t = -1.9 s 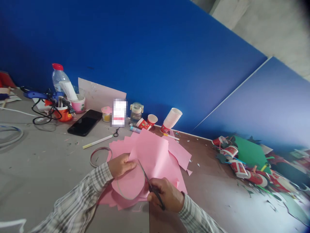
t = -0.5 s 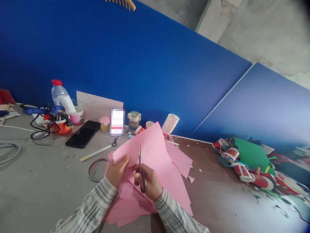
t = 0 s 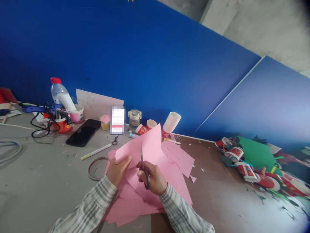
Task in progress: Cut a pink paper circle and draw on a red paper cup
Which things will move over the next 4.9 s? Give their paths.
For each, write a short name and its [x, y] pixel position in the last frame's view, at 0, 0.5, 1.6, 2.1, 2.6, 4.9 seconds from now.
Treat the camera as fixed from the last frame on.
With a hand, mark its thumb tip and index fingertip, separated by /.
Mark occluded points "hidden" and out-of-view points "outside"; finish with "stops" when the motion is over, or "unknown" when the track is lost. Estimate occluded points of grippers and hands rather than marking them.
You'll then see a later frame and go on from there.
pink paper sheet: [149, 150] [149, 150] [146, 152] [146, 153] [146, 153] [151, 162]
right hand: [137, 171]/[136, 168] [137, 171]/[137, 169] [135, 172]/[136, 170] [135, 171]/[135, 170] [135, 172]/[135, 172] [133, 174]/[133, 175]

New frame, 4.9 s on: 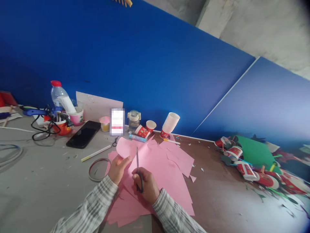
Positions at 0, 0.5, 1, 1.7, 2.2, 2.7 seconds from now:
left hand: [133, 156]/[132, 153] [129, 154]/[128, 154] [131, 158]/[130, 162] stops

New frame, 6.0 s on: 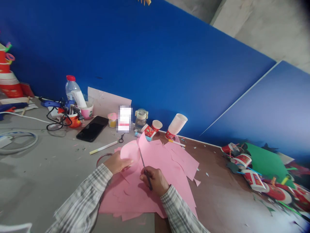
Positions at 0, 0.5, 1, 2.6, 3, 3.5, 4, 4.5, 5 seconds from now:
black-handled scissors: [146, 171] [151, 165] [159, 162] [147, 170] stops
pink paper circle: hidden hidden [142, 171] [134, 152] stops
right hand: [141, 176]/[141, 176] [145, 171]/[145, 167] [151, 165]/[152, 159] [140, 174]/[140, 173] stops

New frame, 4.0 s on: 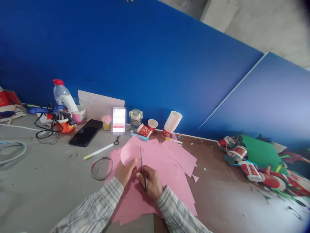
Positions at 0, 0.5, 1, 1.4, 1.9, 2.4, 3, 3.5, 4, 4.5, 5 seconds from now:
left hand: [137, 160]/[134, 168] [136, 160]/[133, 169] [135, 159]/[133, 168] [135, 159]/[132, 168] [135, 158]/[131, 167] [132, 158]/[127, 167] [130, 158]/[126, 166] [130, 159]/[125, 167] [130, 158]/[124, 167] [133, 161]/[128, 167] [132, 163]/[129, 168]

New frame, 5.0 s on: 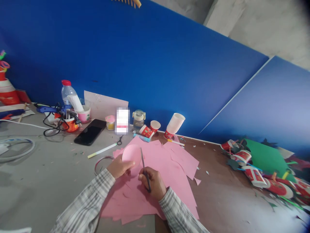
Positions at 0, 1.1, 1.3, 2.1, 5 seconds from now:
black-handled scissors: [145, 171] [152, 166] [149, 175] [175, 184] hidden
pink paper circle: [132, 155] [124, 148] [125, 147] hidden hidden
left hand: [135, 163]/[131, 167] [130, 153]/[128, 157] [125, 146]/[128, 151] unknown
right hand: [138, 177]/[140, 178] [145, 169]/[146, 164] [145, 174]/[146, 163] [178, 195]/[172, 175] [172, 175]/[171, 163]

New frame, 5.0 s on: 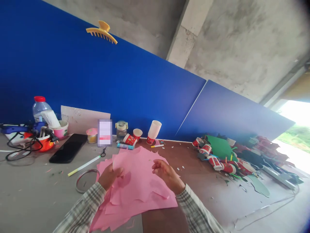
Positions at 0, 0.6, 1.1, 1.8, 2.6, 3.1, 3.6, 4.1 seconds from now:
pink paper circle: hidden [134, 165] [135, 183] stops
red paper cup: [137, 135] [137, 135] [137, 135] [137, 133] [150, 124] [159, 118] [154, 125] [158, 121]
right hand: [152, 172]/[151, 163] [140, 162]/[140, 156] [140, 164]/[140, 161] [140, 136]/[137, 130] unknown

